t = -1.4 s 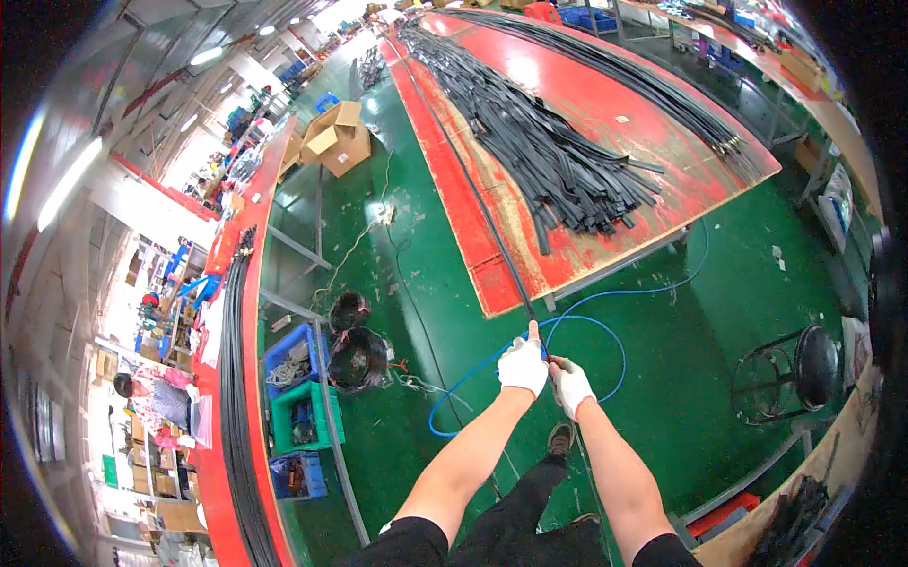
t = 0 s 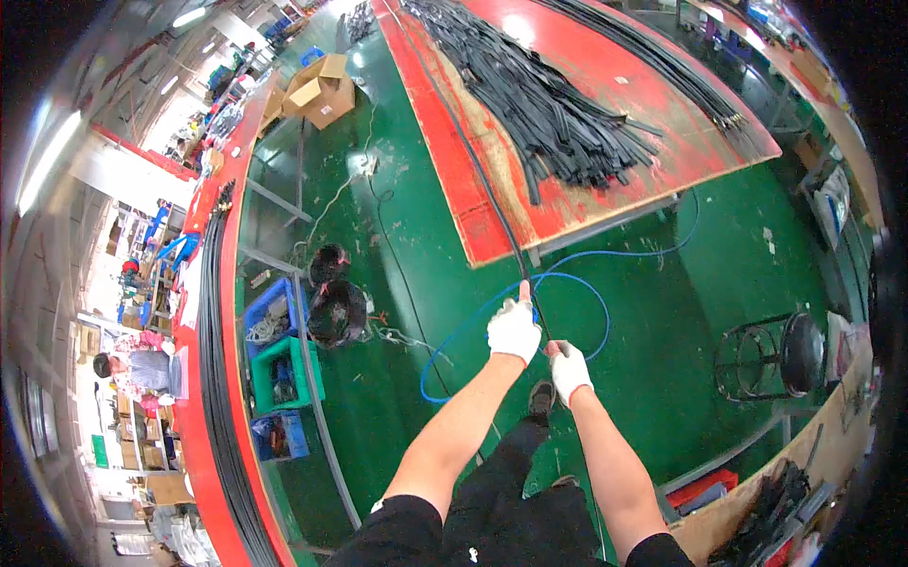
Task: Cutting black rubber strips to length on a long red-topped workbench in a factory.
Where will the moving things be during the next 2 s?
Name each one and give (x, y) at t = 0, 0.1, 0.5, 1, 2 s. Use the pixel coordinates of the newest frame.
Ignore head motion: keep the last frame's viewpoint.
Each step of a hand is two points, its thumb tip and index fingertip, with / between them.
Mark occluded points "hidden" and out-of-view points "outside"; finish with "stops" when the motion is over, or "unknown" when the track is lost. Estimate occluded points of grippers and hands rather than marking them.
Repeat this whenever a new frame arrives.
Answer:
long black rubber strip: (512, 242) (520, 247) (522, 264) (514, 255) (528, 259)
blue air gun with hose: (533, 313) (539, 319) (535, 322) (534, 319) (543, 329)
right hand: (551, 342)/(547, 348) (561, 364)/(556, 372) (586, 523)/(581, 528) (547, 327)/(538, 334) (600, 515)/(591, 525)

